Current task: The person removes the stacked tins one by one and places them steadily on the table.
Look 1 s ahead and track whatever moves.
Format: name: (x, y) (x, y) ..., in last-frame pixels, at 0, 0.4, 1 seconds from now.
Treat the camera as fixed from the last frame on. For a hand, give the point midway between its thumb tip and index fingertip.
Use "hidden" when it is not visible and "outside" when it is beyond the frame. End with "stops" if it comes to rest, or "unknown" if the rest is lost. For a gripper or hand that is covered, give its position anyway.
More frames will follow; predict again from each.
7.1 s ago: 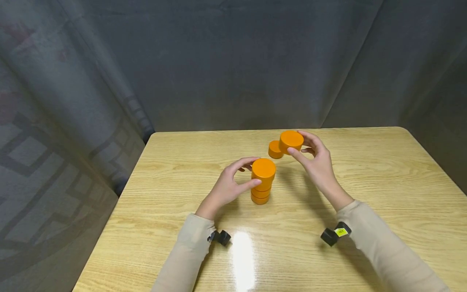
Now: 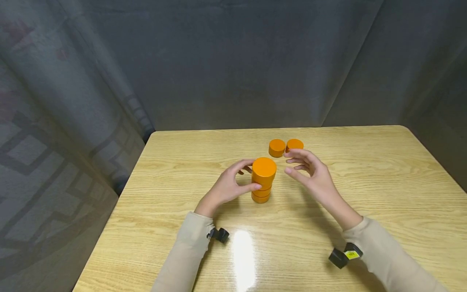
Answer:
right hand: (292, 160) (285, 166) (276, 169)

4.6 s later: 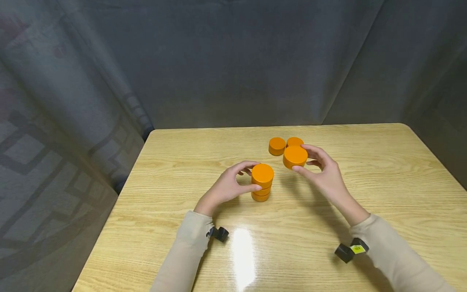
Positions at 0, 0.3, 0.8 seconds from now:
round orange tin: (295, 157) (300, 155) (306, 151)
right hand: (302, 156) (307, 154) (312, 150)

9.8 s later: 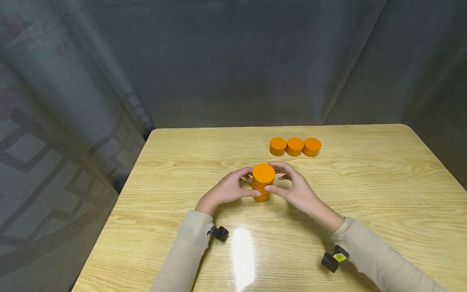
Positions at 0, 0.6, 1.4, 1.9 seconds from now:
round orange tin: (263, 176) (264, 176) (265, 175) (276, 173)
right hand: (271, 176) (269, 175) (271, 174) (281, 173)

